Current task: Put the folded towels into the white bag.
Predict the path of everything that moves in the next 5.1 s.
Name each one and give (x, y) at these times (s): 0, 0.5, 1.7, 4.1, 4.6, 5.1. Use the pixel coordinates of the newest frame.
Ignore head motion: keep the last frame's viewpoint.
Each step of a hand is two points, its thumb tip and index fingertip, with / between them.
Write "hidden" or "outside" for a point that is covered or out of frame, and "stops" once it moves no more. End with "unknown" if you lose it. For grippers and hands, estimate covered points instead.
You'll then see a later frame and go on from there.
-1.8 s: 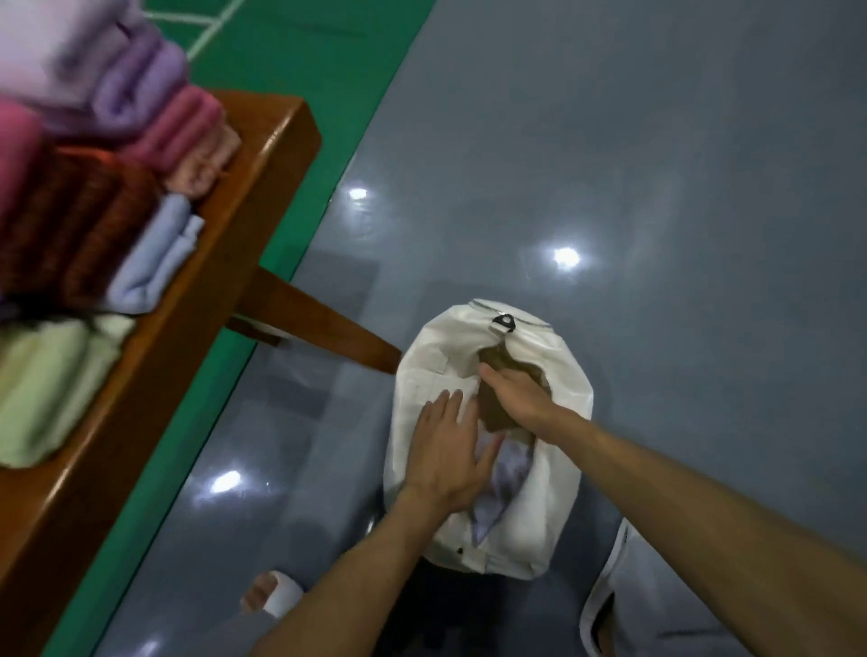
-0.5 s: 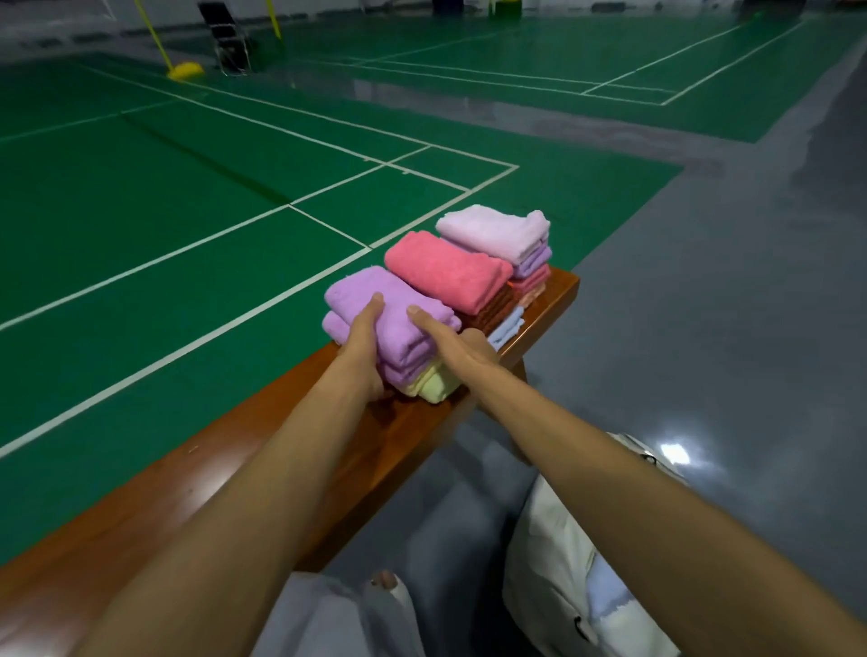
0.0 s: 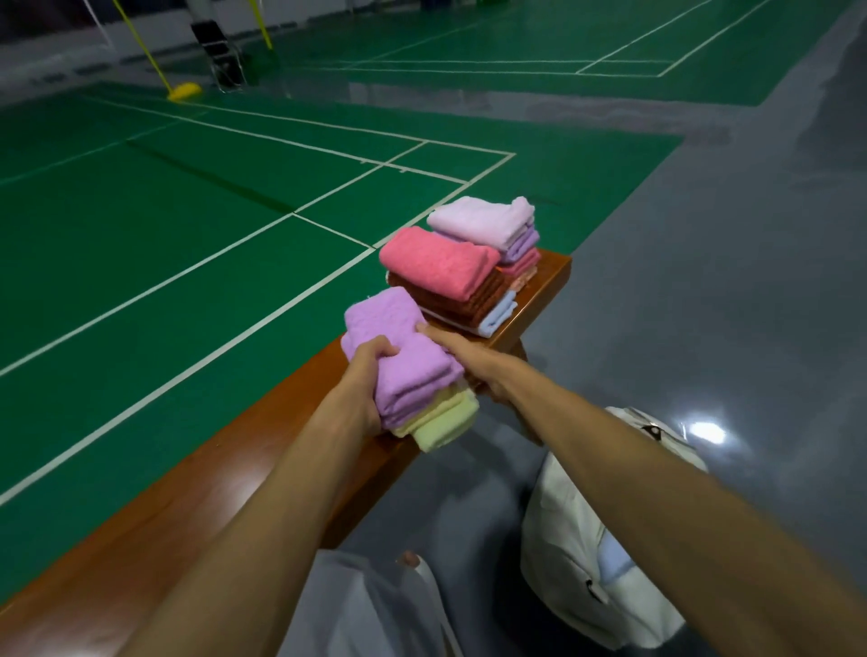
purple and yellow-green towel stack: (406, 366) (487, 392) (634, 511) hidden (598, 503) hidden
white zippered bag: (610, 531) (610, 531) (618, 517) (613, 500) stops
left hand: (404, 351)/(409, 377) (486, 389)/(496, 390) (621, 494)/(624, 502) unknown
right hand: (422, 321)/(422, 345) (517, 353)/(494, 372) (646, 483)/(650, 488) unknown

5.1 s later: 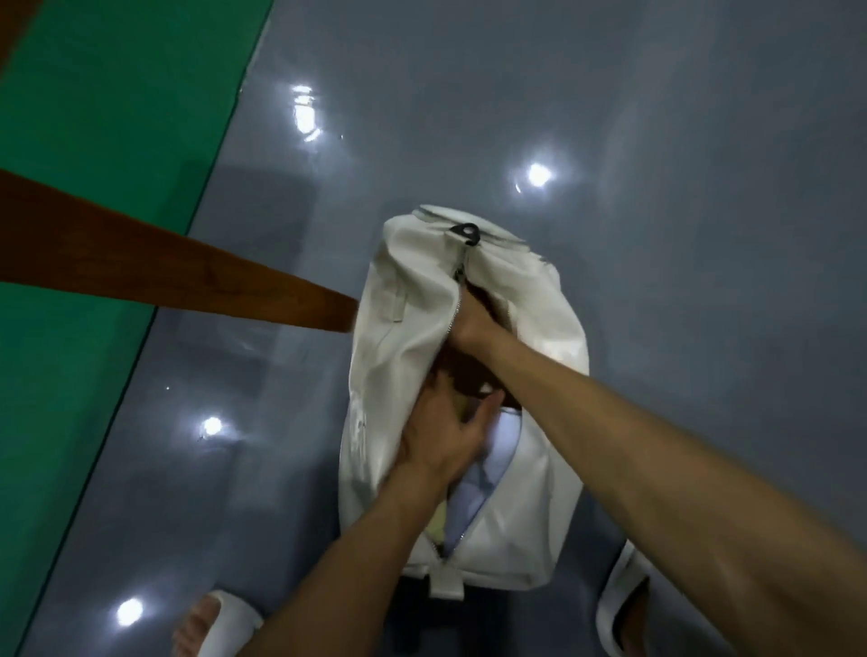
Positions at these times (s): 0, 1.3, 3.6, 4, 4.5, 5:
coral, brown and blue towel stack: hidden hidden (468, 370) (495, 369) (503, 334) (504, 313)

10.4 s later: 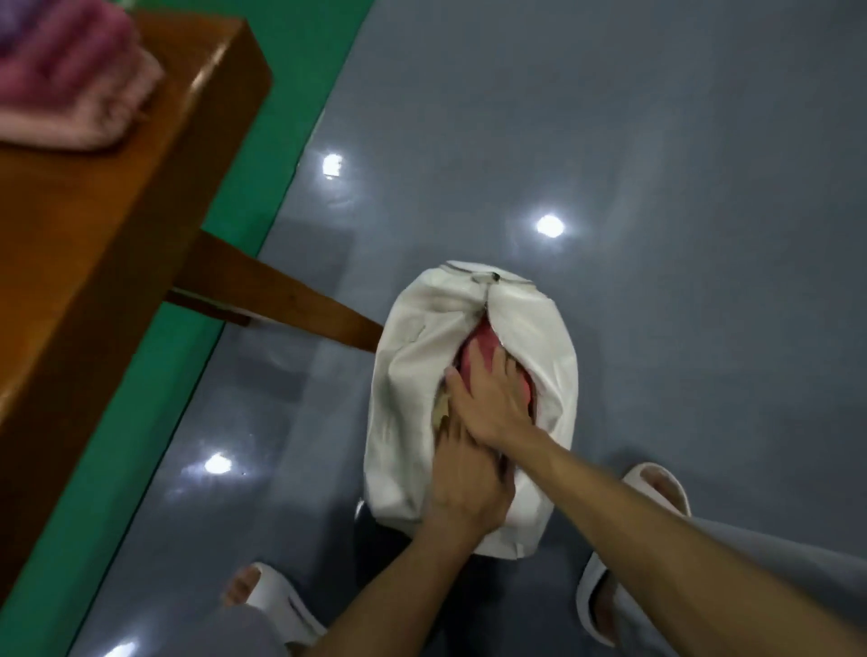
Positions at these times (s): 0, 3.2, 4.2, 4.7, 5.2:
coral, brown and blue towel stack: (490, 359) hidden (504, 375) stops
pale pink, lilac and rose towel stack: (68, 70) (506, 368) (583, 413) (579, 425) (574, 421)
white zippered bag: (471, 409) (476, 403) (488, 401) stops
left hand: (502, 448)/(489, 401) (495, 378)/(507, 384) (567, 416)/(557, 396) (577, 378)/(555, 389) (558, 383)/(545, 393)
right hand: (454, 357)/(486, 322) (570, 385)/(567, 379) (576, 348)/(564, 337) (558, 358)/(550, 339) (565, 356)/(560, 341)

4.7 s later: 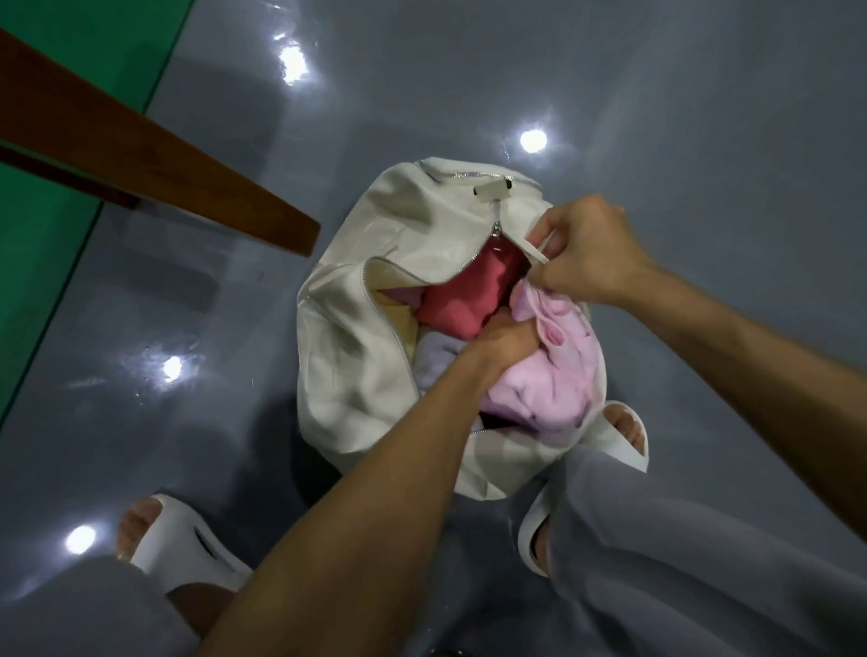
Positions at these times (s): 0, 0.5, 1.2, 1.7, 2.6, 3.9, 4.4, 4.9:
pale pink, lilac and rose towel stack: (546, 359) (545, 350) (523, 327) (545, 322) (527, 343) (483, 366) stops
left hand: (555, 305)/(524, 317) (530, 309)/(512, 321) (562, 369)/(538, 302) (557, 362)/(553, 308) (487, 430)/(475, 431) (468, 456)/(454, 451) (462, 402)/(446, 381) (481, 420)/(443, 363)
right hand: (536, 278)/(529, 252) (545, 276)/(543, 256) (556, 290)/(538, 274) (578, 371)/(578, 349) (519, 400)/(517, 376) (466, 361)/(493, 363) (470, 313)/(486, 324) (429, 304)/(435, 275)

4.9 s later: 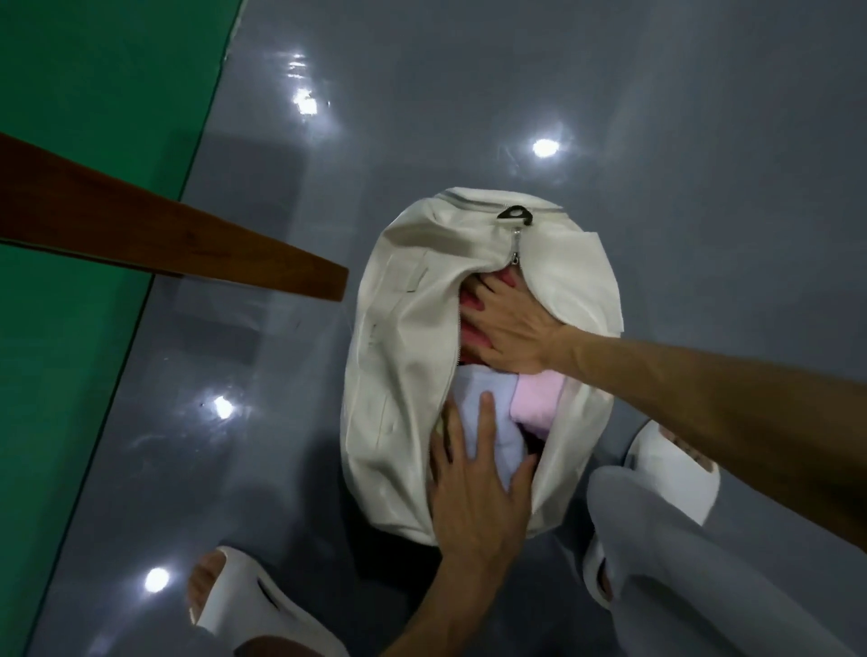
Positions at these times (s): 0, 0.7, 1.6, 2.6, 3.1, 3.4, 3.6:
left hand: (528, 452)/(482, 396) (537, 523)/(513, 450) (491, 549)/(474, 558) (486, 514)/(474, 552) (494, 453)/(484, 482) (571, 395)/(532, 395) (565, 382)/(546, 389)
right hand: (461, 337)/(464, 307) (483, 403)/(477, 330) (498, 232)/(512, 221) (520, 331)/(523, 328) (519, 327)/(514, 325) (530, 331)/(522, 329) (538, 330)/(534, 328)

